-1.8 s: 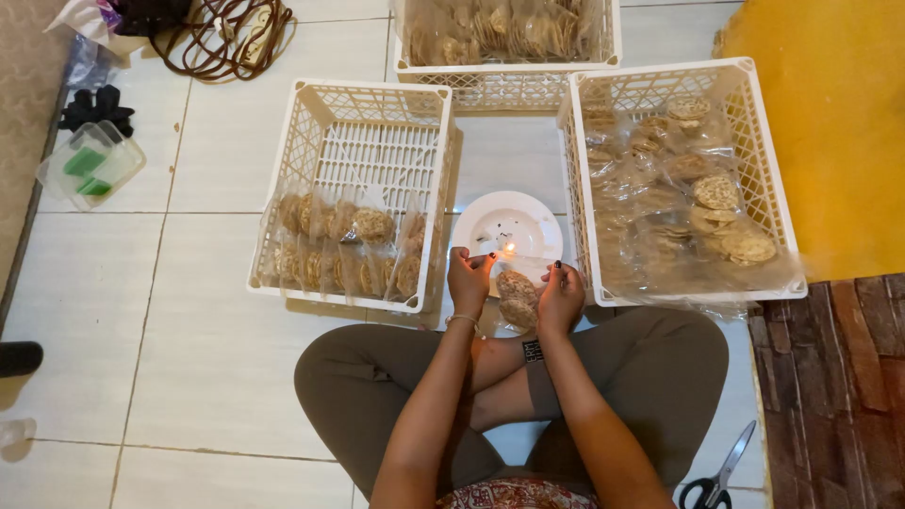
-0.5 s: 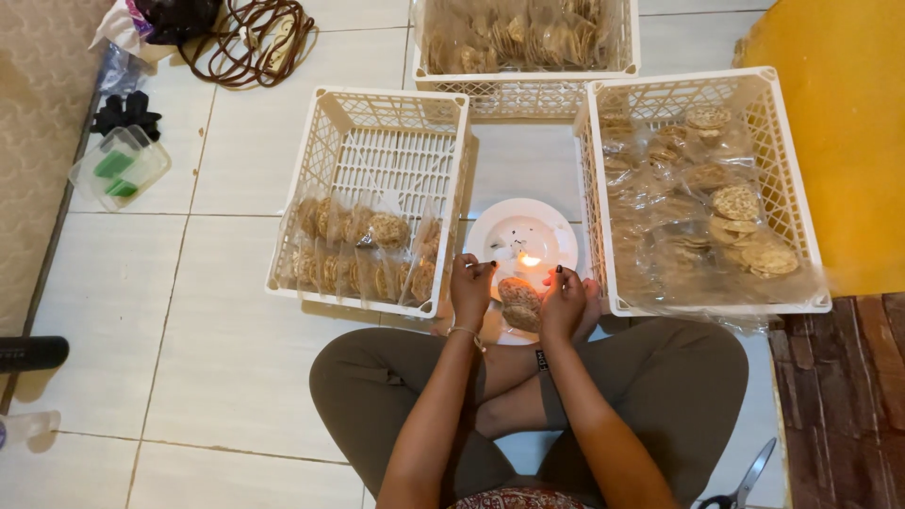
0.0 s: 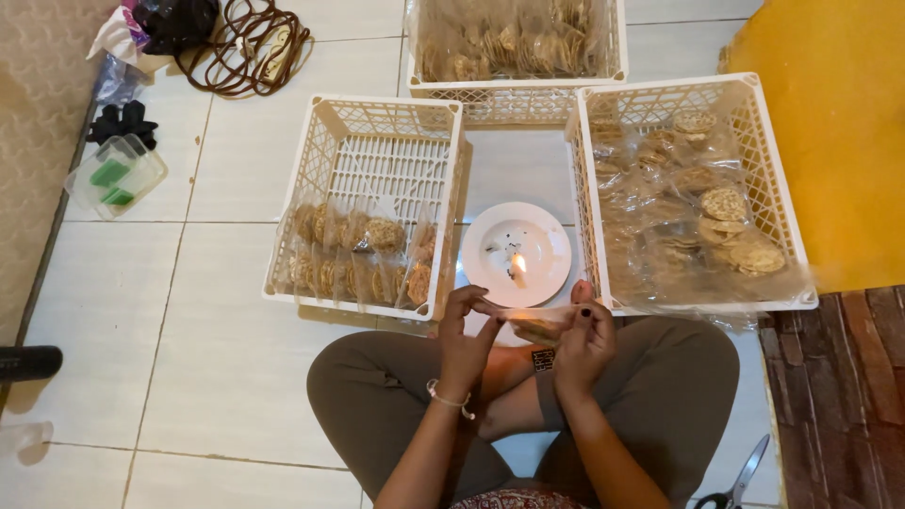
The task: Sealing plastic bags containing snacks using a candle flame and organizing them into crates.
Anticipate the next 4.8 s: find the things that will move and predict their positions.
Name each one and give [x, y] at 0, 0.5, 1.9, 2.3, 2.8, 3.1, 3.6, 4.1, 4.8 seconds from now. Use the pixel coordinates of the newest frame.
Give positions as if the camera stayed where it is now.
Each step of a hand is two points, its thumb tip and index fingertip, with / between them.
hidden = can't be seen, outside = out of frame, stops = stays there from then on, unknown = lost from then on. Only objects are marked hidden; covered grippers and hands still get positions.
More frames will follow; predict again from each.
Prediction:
clear plastic bag of round crackers: [534, 327] [556, 367] [556, 383] [571, 391] [562, 392] [561, 376] [539, 315] [535, 294] [538, 291]
left hand: [505, 311]/[487, 291] [541, 395]/[544, 383] [562, 446]/[546, 362] [545, 393]/[546, 399] [539, 383]/[545, 369] [529, 358]/[529, 355] [514, 308]/[512, 306] [507, 281]/[509, 280] [507, 269]/[508, 273]
right hand: [589, 307]/[578, 309] [620, 368]/[610, 369] [630, 391]/[619, 390] [618, 430]/[634, 352] [584, 378]/[577, 371] [587, 357]/[580, 351] [561, 289]/[558, 285] [546, 257]/[543, 254] [545, 249]/[544, 245]

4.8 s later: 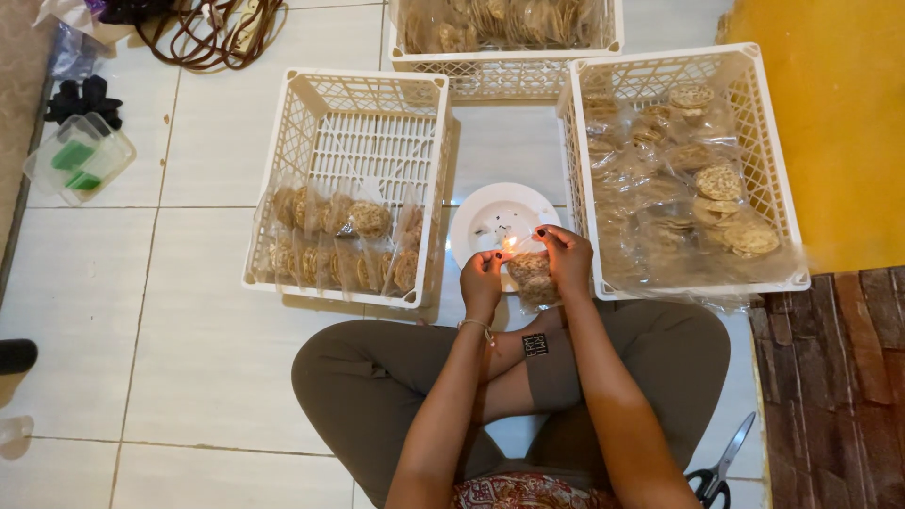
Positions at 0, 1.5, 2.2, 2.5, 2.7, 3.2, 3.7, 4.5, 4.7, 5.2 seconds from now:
clear plastic bag of round crackers: [530, 274] [524, 313] [519, 334] [519, 332] [514, 341] [505, 344] [518, 350] [514, 334] [515, 330] [511, 322]
left hand: [499, 253]/[500, 256] [505, 305]/[502, 300] [510, 324]/[509, 326] [510, 342]/[489, 302] [503, 336]/[498, 334] [506, 357]/[493, 314] [513, 354]/[519, 337] [482, 313]/[485, 307] [474, 294]/[477, 285] [500, 275]/[502, 273]
right hand: [538, 231]/[537, 227] [539, 285]/[536, 278] [538, 310]/[531, 309] [532, 313]/[526, 311] [529, 317]/[521, 315] [527, 318]/[521, 316] [543, 318]/[536, 316] [554, 309]/[549, 302] [557, 302]/[555, 296] [550, 278]/[544, 276]

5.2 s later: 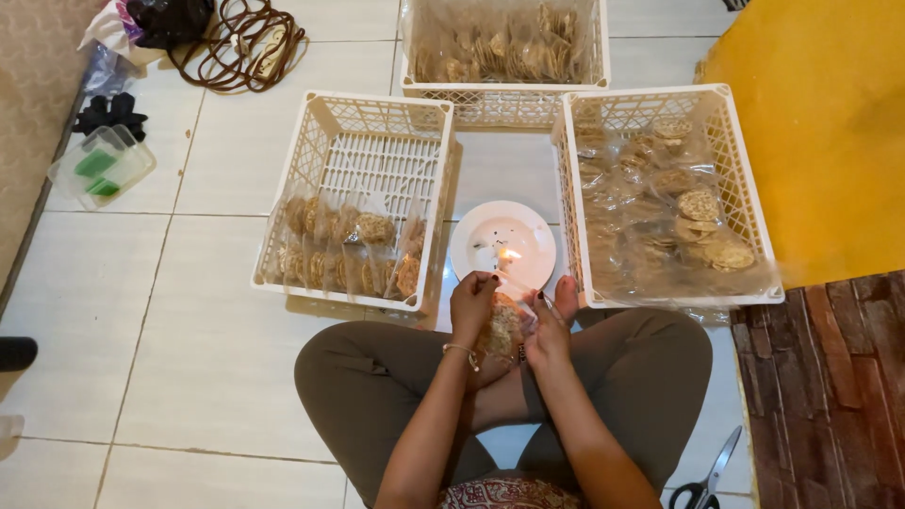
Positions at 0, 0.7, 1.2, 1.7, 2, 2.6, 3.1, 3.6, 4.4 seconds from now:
clear plastic bag of round crackers: [506, 324] [508, 307] [508, 307] [509, 309] [509, 309] [507, 310] [508, 313] [525, 331] [532, 363]
left hand: [497, 281]/[498, 280] [501, 266]/[501, 265] [502, 264]/[503, 264] [505, 264]/[503, 266] [503, 263]/[504, 264] [502, 263]/[502, 265] [497, 278]/[497, 276] [504, 337]/[480, 316] [506, 401]/[439, 337]
right hand: [543, 281]/[537, 280] [542, 281]/[552, 276] [545, 281]/[555, 275] [542, 282]/[548, 278] [542, 280]/[552, 276] [541, 280]/[554, 277] [543, 278]/[538, 279] [570, 315]/[565, 311] [577, 343]/[575, 335]

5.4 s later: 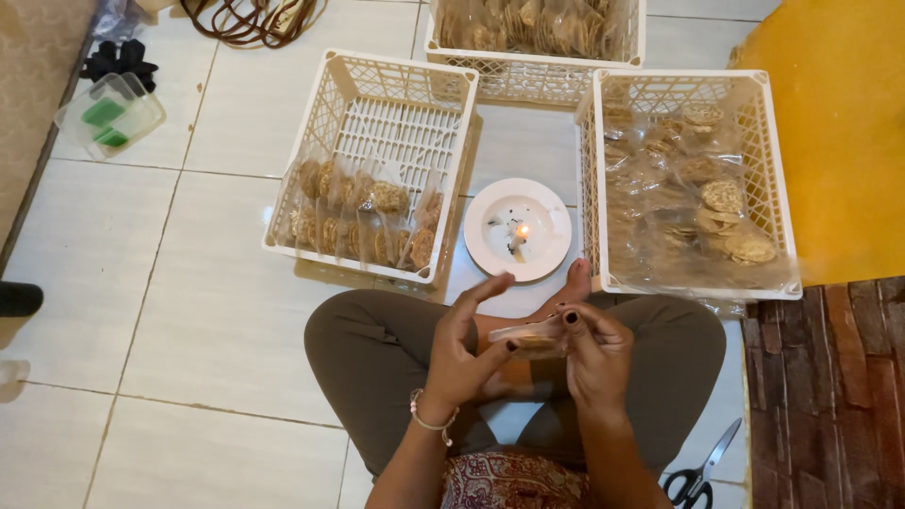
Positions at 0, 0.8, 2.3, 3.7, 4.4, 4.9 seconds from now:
clear plastic bag of round crackers: [532, 336] [520, 300] [536, 261] [534, 260] [549, 296] [549, 321]
left hand: [529, 343]/[505, 272] [502, 272]/[508, 268] [510, 234]/[509, 238] [506, 234]/[505, 238] [521, 292]/[519, 292] [566, 373]/[533, 324]
right hand: [571, 310]/[566, 306] [547, 270]/[542, 265] [560, 220]/[559, 221] [554, 220]/[553, 220] [585, 273]/[580, 277] [607, 330]/[598, 327]

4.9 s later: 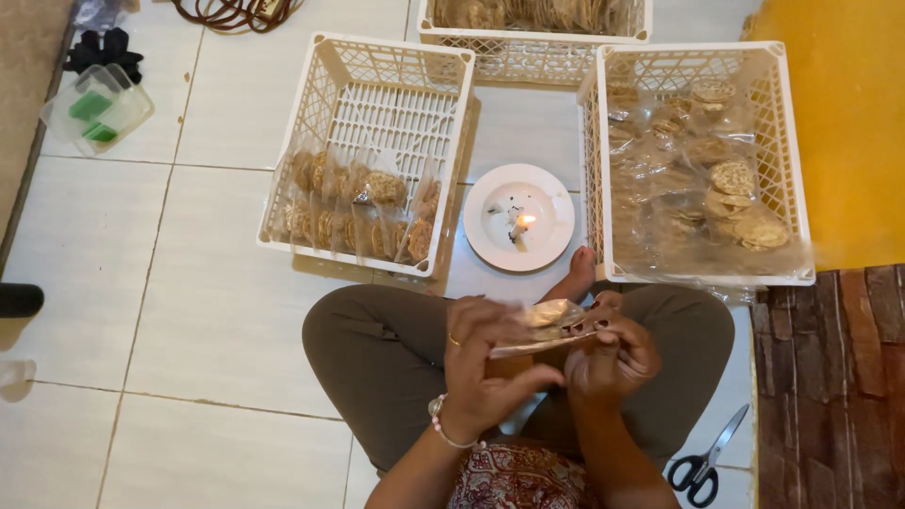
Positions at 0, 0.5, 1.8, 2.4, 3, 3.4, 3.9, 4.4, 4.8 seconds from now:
clear plastic bag of round crackers: [546, 327] [552, 332] [550, 358] [545, 342] [450, 271] [410, 196] [419, 165] [388, 166] [377, 177]
left hand: [563, 384]/[529, 332] [442, 391]/[438, 407] [519, 367]/[533, 360] [480, 382]/[474, 305] [429, 289]/[436, 263] [430, 237]/[433, 215] [353, 182]/[342, 177] [360, 185]/[342, 169] [353, 181]/[350, 182]
right hand: [607, 334]/[598, 329] [613, 336]/[610, 330] [603, 357]/[592, 336] [606, 327]/[599, 326] [488, 332]/[521, 268] [446, 202]/[452, 193] [415, 166]/[443, 159] [379, 169]/[402, 148] [382, 180]/[403, 152]

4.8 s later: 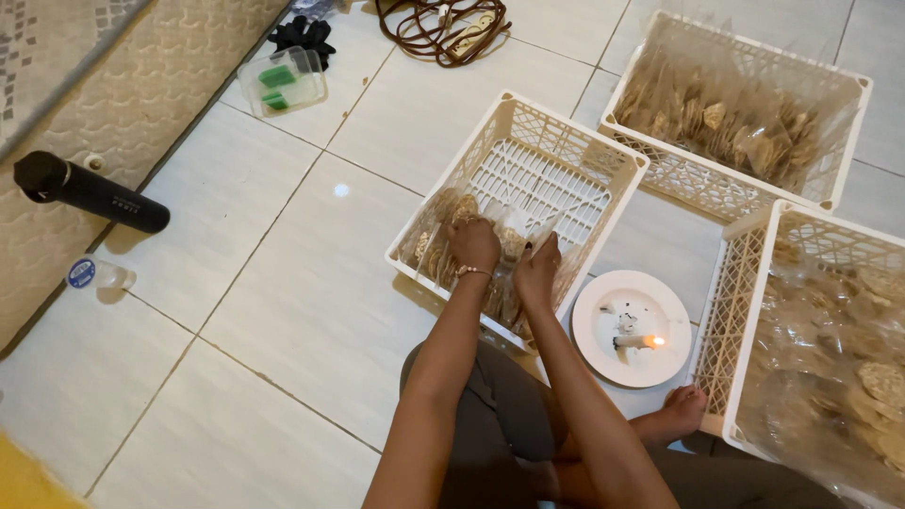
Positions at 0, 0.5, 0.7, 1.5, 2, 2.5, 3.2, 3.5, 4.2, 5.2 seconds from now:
clear plastic bag of round crackers: [891, 441] [891, 441] [891, 441] [891, 441] [891, 441] [891, 441] outside outside [695, 494] outside
left hand: [489, 233]/[484, 232] [488, 234]/[482, 231] [486, 232]/[481, 232] [503, 237]/[479, 234] [521, 227]/[523, 221] [553, 247]/[561, 244] [546, 253]/[555, 250] [575, 286]/[581, 278] [716, 473]/[722, 478] outside
right hand: [529, 249]/[555, 229] [490, 264]/[512, 229] [487, 265]/[501, 252] [501, 258]/[526, 230] [697, 488]/[691, 442] outside outside outside outside outside

